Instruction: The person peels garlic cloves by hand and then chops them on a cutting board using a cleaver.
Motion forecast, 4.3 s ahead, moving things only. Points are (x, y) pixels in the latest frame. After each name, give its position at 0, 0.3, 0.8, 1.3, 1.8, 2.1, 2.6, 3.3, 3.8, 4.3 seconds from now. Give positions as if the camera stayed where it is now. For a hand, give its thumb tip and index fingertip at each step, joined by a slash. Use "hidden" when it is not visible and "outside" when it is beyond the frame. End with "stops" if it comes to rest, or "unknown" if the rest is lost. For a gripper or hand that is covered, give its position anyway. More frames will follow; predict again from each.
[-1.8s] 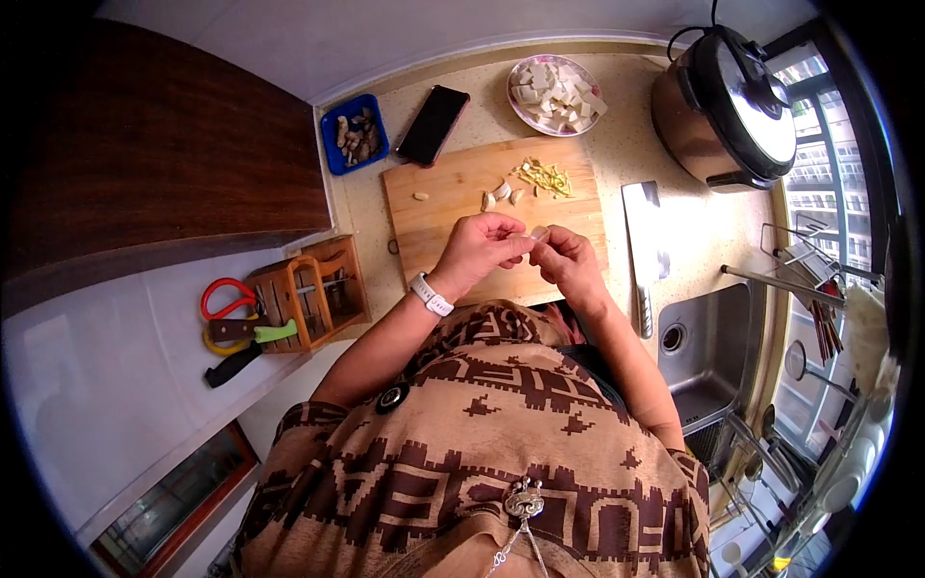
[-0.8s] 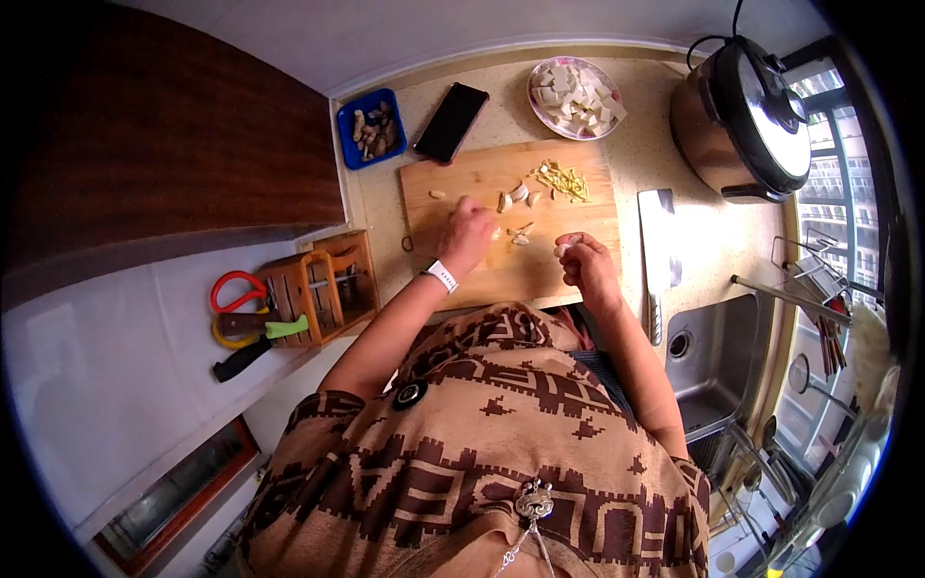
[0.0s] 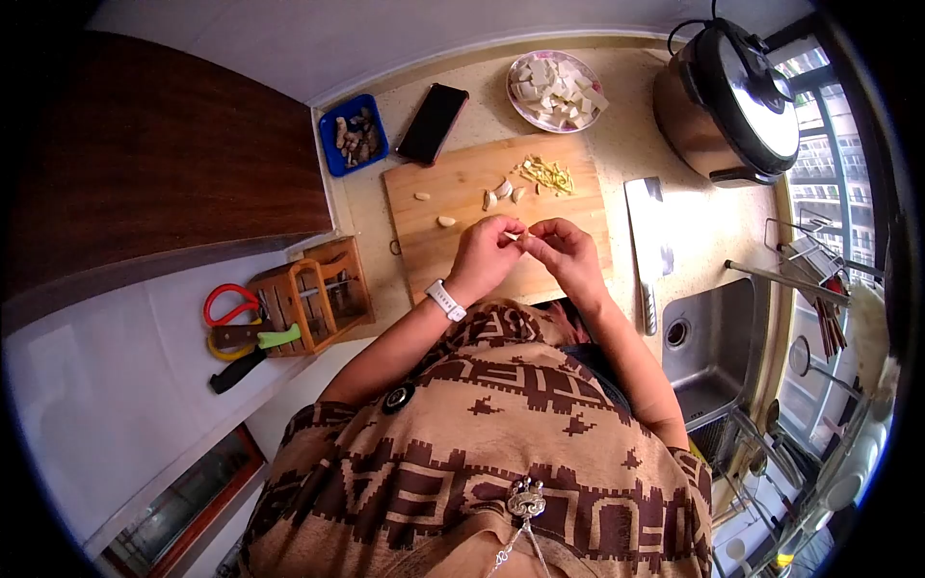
garlic clove: (516, 236) (527, 239) (527, 231) (522, 234) (522, 259) (518, 253) (511, 244) (504, 233) (502, 225) (446, 213)
left hand: (523, 242)/(520, 229) (526, 242)/(523, 233) (518, 226)/(525, 224) (518, 237)/(526, 220) (518, 255)/(522, 206) (527, 283)/(538, 217) (496, 266)/(510, 219) (494, 222)/(503, 214) (499, 226)/(503, 219) (496, 235)/(501, 228)
right hand: (530, 242)/(528, 234) (537, 237)/(535, 242) (553, 231)/(546, 236) (527, 251)/(528, 249) (546, 225)/(542, 230) (546, 226)/(540, 231) (531, 239)/(531, 246) (532, 243)/(531, 242) (536, 237)/(535, 243) (552, 234)/(549, 234)

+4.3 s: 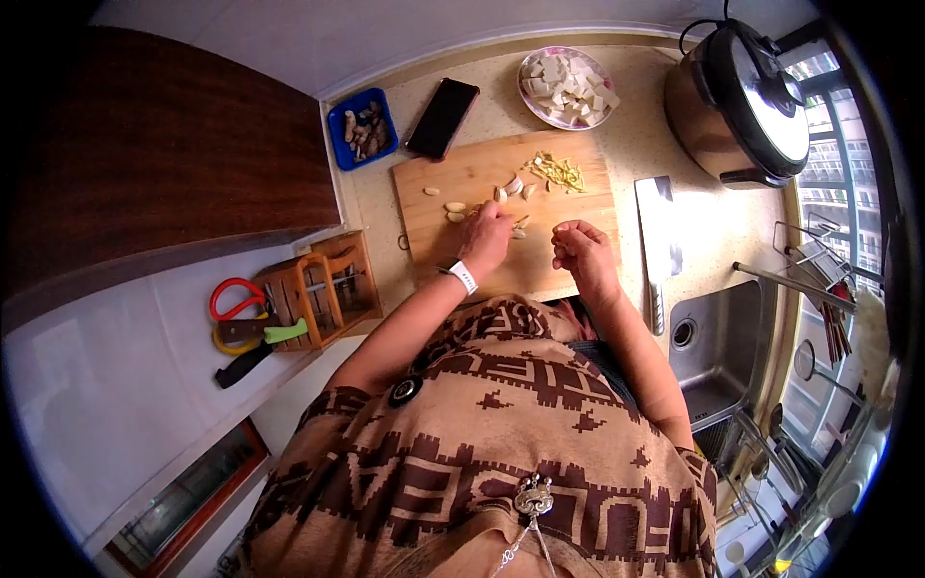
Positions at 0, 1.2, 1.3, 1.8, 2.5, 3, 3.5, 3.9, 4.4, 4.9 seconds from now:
left hand: (506, 230)/(511, 224) (538, 230)/(539, 227) (540, 230)/(540, 228) (540, 225)/(542, 222) (536, 220)/(539, 224) (546, 222)/(547, 227) (545, 218)/(547, 221) (534, 219)/(541, 218) (530, 223)/(538, 217) (538, 230)/(539, 218)

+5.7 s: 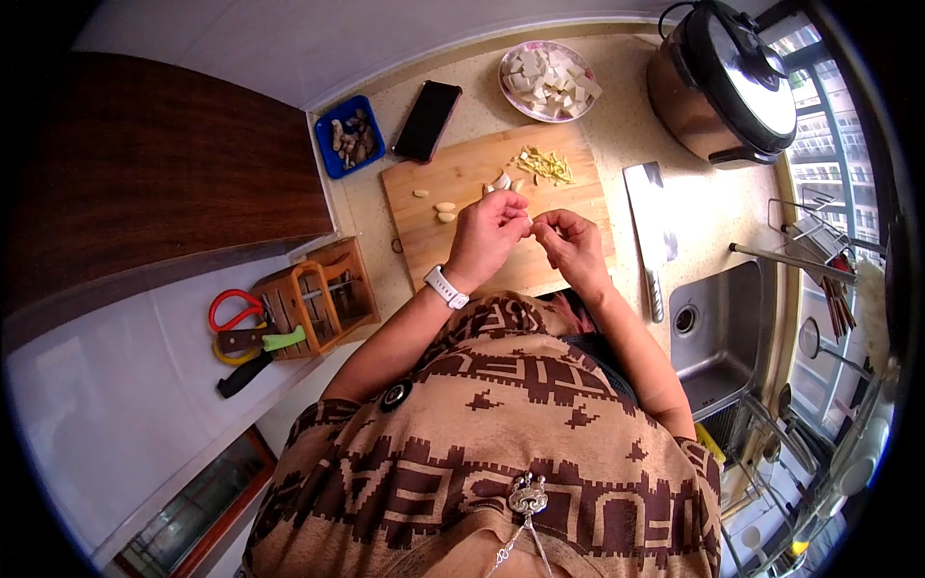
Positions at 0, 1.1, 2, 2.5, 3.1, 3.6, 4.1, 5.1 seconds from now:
small garlic clove: (530, 221) (525, 229) (538, 222) (534, 223) (502, 208) (460, 197) stops
left hand: (524, 220)/(524, 206) (520, 228)/(523, 203) (527, 222)/(533, 212) (528, 220)/(528, 214) (501, 210)/(505, 204) (528, 229)/(533, 217) (529, 219)/(528, 214) (531, 225)/(537, 217)

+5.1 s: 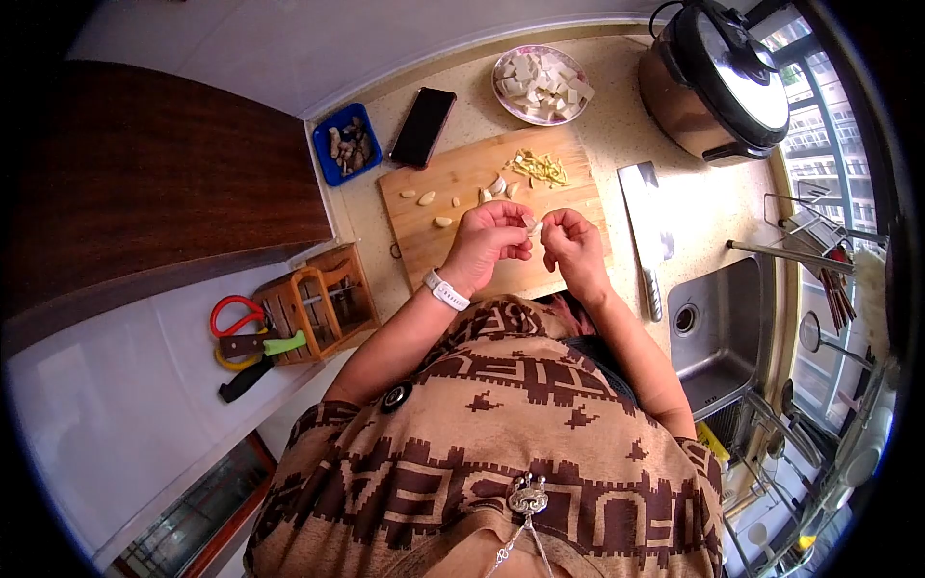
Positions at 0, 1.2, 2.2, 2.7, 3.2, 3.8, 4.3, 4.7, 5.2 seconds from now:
garlic clove: (530, 227) hidden (443, 207) stops
garlic clove: hidden (505, 231) (509, 228) (539, 237) (541, 245) (541, 239) (542, 235) (540, 231) (537, 239)
left hand: (526, 227)/(532, 218) (462, 227)/(468, 206) (507, 232)/(504, 227) (533, 242)/(531, 235) (540, 245)/(543, 237) (537, 238)/(537, 233) (534, 230)/(538, 226) stops
right hand: (545, 224)/(541, 228) (615, 168)/(615, 172) (685, 259)/(686, 250) (550, 239)/(548, 238) (547, 246)/(547, 252) (550, 235)/(545, 242) (548, 232)/(545, 240) (550, 234)/(542, 233) (544, 237)/(541, 243)

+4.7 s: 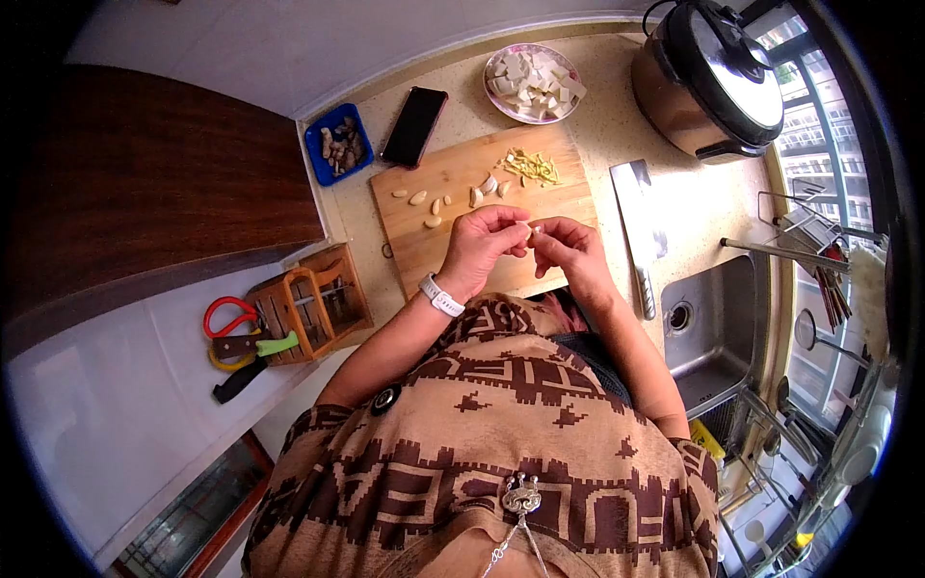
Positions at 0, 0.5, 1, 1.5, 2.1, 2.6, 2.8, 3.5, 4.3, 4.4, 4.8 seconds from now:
garlic clove: (530, 228) (527, 237) (482, 212) (455, 209) (422, 207) stops
garlic clove: (476, 197) (476, 197) (476, 197) (475, 196) (500, 210) (528, 227) stops
left hand: (523, 228)/(527, 219) (525, 230)/(529, 221) (478, 212)/(486, 208) (475, 211)/(468, 199) (508, 224)/(506, 216) (523, 236)/(526, 223) (519, 233)/(522, 221) (520, 226)/(524, 221) (519, 221)/(529, 217) (520, 221)/(529, 217) (516, 229)/(527, 214)
right hand: (540, 232)/(533, 231) (535, 235)/(531, 241) (593, 220)/(587, 214) (690, 302)/(689, 300) (615, 229)/(610, 222) (535, 225)/(533, 224) (534, 228)/(533, 235) (543, 231)/(540, 236) (532, 233)/(530, 236) (532, 233)/(531, 236) (542, 228)/(539, 231)

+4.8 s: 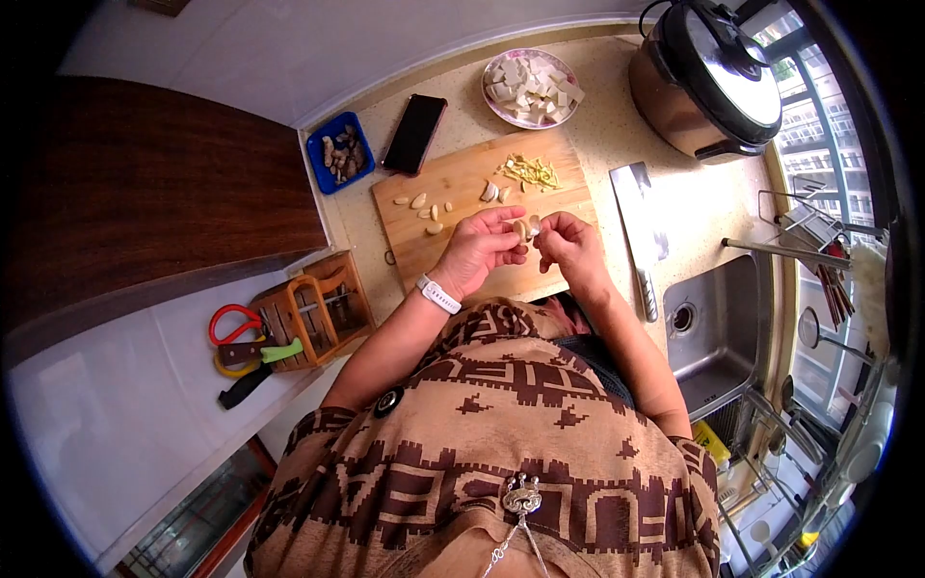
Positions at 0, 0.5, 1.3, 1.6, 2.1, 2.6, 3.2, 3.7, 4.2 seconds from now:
garlic clove: (520, 230) (451, 211) stops
garlic clove: (490, 191) (490, 191) (514, 210) (524, 227) (537, 229) (530, 229) (533, 230) (526, 229) (448, 212)
left hand: (515, 234)/(526, 219) (450, 215)/(453, 200) (508, 206)/(513, 201) (520, 236)/(526, 214) (528, 240)/(537, 218) (535, 239)/(540, 220) (522, 229)/(530, 220) (521, 226)/(526, 225) (448, 206)/(446, 196)
right hand: (541, 232)/(538, 235) (672, 247)/(671, 243) (618, 229)/(616, 220) (534, 230)/(534, 229) (541, 230)/(540, 231) (543, 228)/(543, 237) (544, 222)/(537, 221) (534, 234)/(536, 237) (691, 266)/(691, 254)

